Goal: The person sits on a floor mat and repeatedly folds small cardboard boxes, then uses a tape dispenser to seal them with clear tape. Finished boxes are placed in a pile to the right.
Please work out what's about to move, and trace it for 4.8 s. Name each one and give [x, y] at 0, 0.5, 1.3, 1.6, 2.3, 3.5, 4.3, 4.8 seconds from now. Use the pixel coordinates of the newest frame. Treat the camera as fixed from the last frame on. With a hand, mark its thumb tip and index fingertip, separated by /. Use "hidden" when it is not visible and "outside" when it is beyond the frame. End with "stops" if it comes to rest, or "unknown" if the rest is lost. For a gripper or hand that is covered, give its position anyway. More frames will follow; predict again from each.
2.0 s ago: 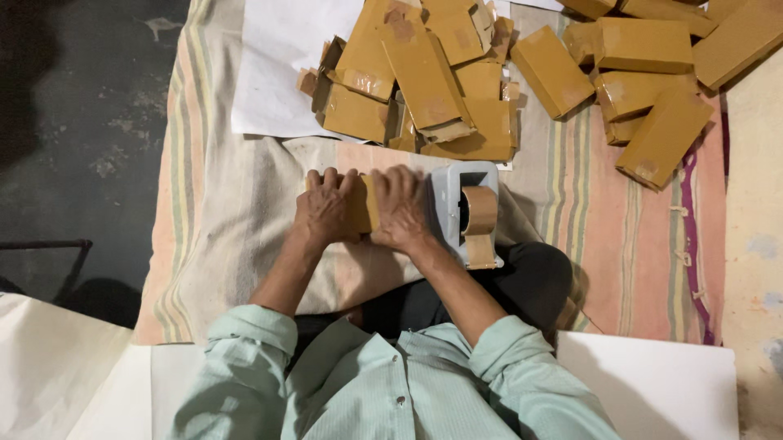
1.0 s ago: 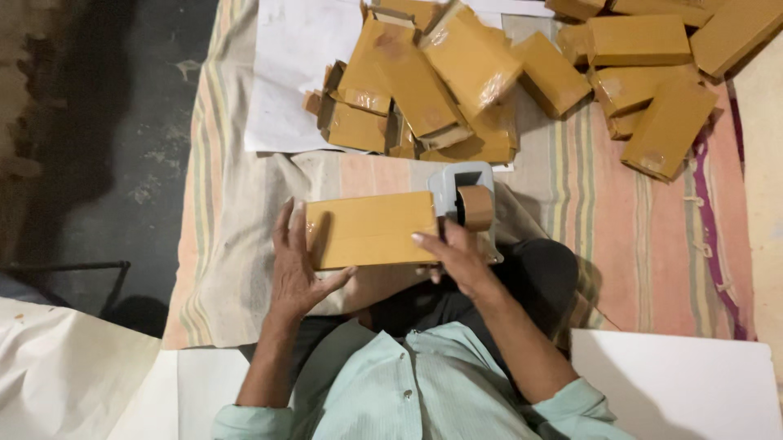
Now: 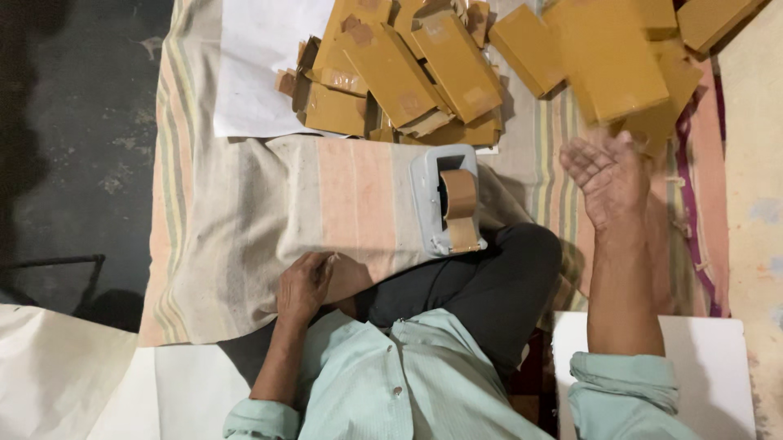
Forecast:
small brown cardboard box: [608, 55] [650, 28] stops
small brown cardboard box: [459, 65] [459, 65] [418, 91] [440, 75] [274, 56] [202, 266] [264, 330] [309, 316]
left hand: [334, 259]/[331, 254] [330, 267]/[330, 257] [331, 235]/[334, 230] [326, 256]/[324, 252] [317, 229]/[327, 220] [233, 231]/[264, 210] [352, 248]/[335, 213] [347, 240]/[340, 223]
right hand: [625, 137]/[601, 141] [472, 139]/[463, 120] [479, 130]/[487, 97] [474, 131]/[496, 91] [462, 114]/[462, 84] [355, 266]/[345, 250] [392, 185]/[384, 204] [395, 176]/[398, 210]

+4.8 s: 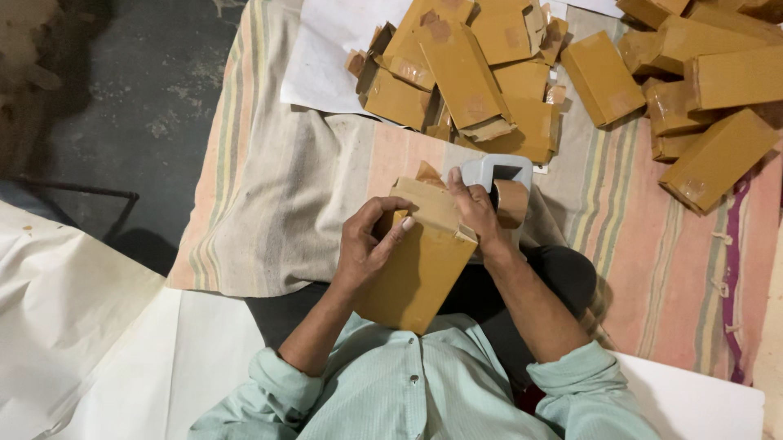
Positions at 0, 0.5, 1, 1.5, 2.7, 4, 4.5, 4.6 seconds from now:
small brown cardboard box: [416, 265] [414, 270] [399, 271] [399, 274] [403, 278] [390, 279] [389, 224] [394, 233]
left hand: [410, 221]/[405, 204] [409, 222]/[407, 216] [389, 215]/[389, 220] [389, 216]/[392, 218] [394, 220]/[383, 198] [377, 215]/[379, 218] [381, 225]/[359, 180] [392, 227]/[369, 179]
right hand: [453, 173]/[448, 207] [449, 173]/[440, 196] [438, 219]/[430, 218] [428, 202]/[429, 219] [414, 220]/[413, 210] [422, 239]/[400, 221] [403, 255]/[414, 222] [402, 248]/[426, 200]

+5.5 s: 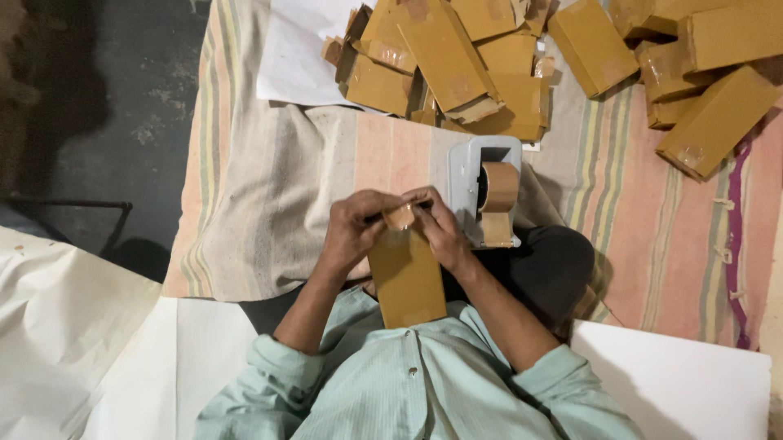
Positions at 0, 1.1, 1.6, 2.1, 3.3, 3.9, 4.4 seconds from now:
small brown cardboard box: [406, 269] [417, 280] [427, 272] [436, 274] hidden hidden hidden
strip of brown tape: hidden hidden hidden [496, 232] [494, 272] [491, 276] [475, 295]
left hand: [389, 224]/[403, 199] [411, 257]/[422, 232] [423, 259]/[436, 233] [434, 259]/[455, 243] [437, 261]/[483, 228] [455, 270]/[504, 250] [453, 268]/[468, 253]
right hand: [415, 207]/[405, 197] [437, 222]/[412, 218] [508, 225]/[513, 206] [500, 217]/[500, 229] [501, 271]/[499, 284] [498, 275]/[494, 284] [480, 286]/[481, 298]

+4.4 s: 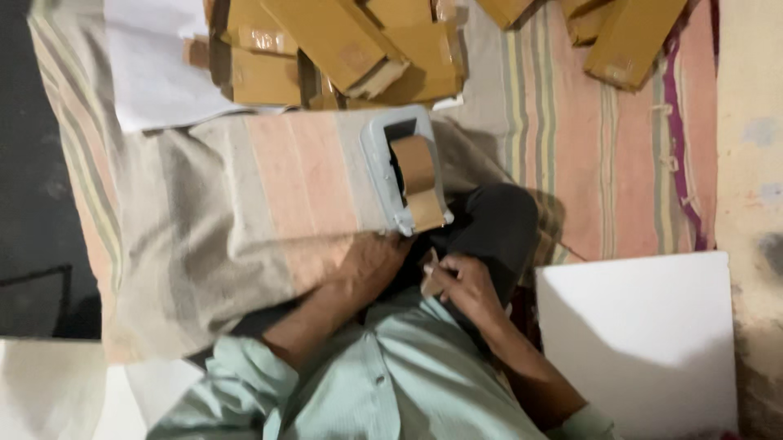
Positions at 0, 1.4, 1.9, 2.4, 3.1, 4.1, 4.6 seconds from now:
small brown cardboard box: hidden [344, 261] [344, 248] [335, 253] [322, 268] [321, 267] [284, 190]
strip of brown tape: [431, 274] [359, 278] [350, 274] [342, 264] [325, 251] hidden hidden
left hand: [399, 252]/[412, 232] [348, 288]/[313, 268] [334, 292]/[325, 249] [343, 281]/[322, 248] [330, 274]/[299, 250] [316, 246]/[297, 215] [244, 200]/[215, 193]
right hand: [433, 263]/[438, 274] [350, 269]/[358, 282] [347, 267]/[352, 264] [344, 262]/[352, 261] [318, 262]/[327, 229] [326, 262]/[316, 226] [320, 191]/[333, 147]

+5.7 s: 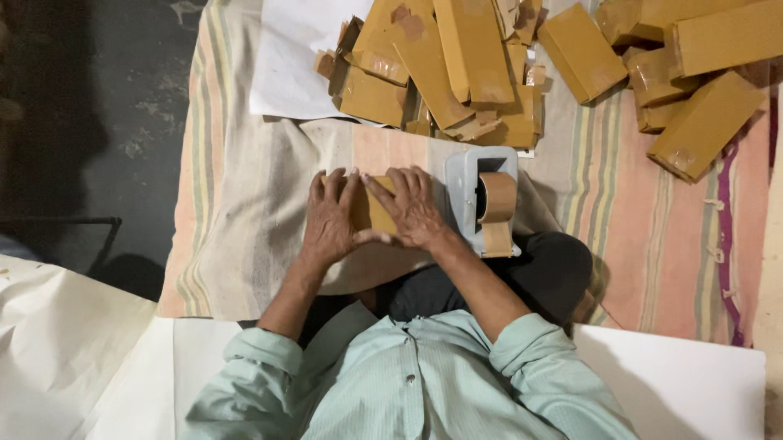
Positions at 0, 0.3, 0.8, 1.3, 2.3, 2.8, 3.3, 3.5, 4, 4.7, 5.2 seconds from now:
small brown cardboard box: [369, 204] [374, 206] [375, 206] [377, 203] [379, 200] [383, 207] [374, 181] [375, 193] [378, 197] [388, 196] [421, 229]
left hand: [383, 238]/[351, 172] [372, 250]/[362, 170] [360, 249]/[359, 173] [353, 250]/[360, 168] [353, 245]/[360, 170] [370, 244]/[362, 190] [366, 236]/[349, 156] [354, 231]/[357, 155] [351, 228]/[358, 163] [359, 234]/[356, 165] [385, 278]/[338, 202]
right hand: [380, 244]/[366, 177] [377, 245]/[371, 168] [375, 240]/[367, 166] [360, 235]/[382, 172] [371, 234]/[391, 173] [397, 238]/[392, 198] [372, 207]/[392, 148] [380, 236]/[389, 167] [380, 210]/[369, 155] [387, 228]/[416, 168] [468, 249]/[473, 231]

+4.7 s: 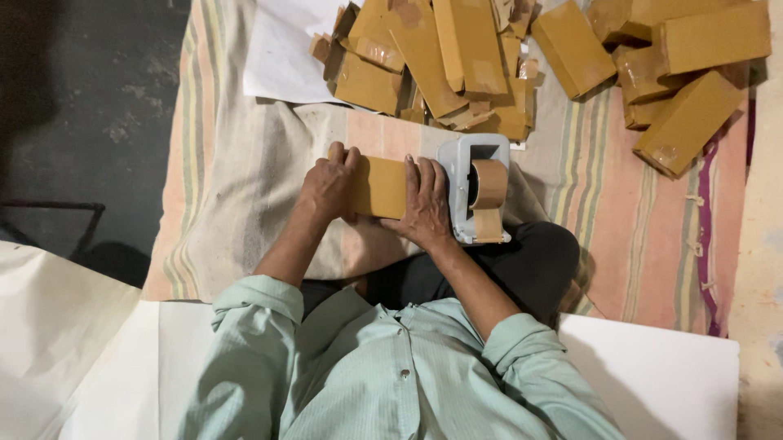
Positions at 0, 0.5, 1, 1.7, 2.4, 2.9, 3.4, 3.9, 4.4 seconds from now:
small brown cardboard box: [380, 187] [413, 221] [757, 30] [702, 176] stops
small brown cardboard box: [471, 44] [471, 44] [471, 44] [464, 25] [370, 122] [352, 219] [367, 245] [376, 249] [380, 255]
left hand: [351, 222]/[351, 152] [378, 262]/[333, 184] [358, 246]/[348, 214] [346, 249]/[343, 238] [315, 218]/[327, 194] [336, 202]/[327, 192] [351, 204]/[323, 176] [365, 209]/[344, 186] [354, 203]/[349, 201]
right hand: [380, 217]/[411, 156] [461, 236]/[466, 220] [516, 184]/[509, 167] [445, 83]/[479, 42] [446, 145]/[453, 153] [407, 242]/[397, 243] [385, 214]/[394, 178] [386, 203]/[389, 192] [398, 198]/[402, 193]

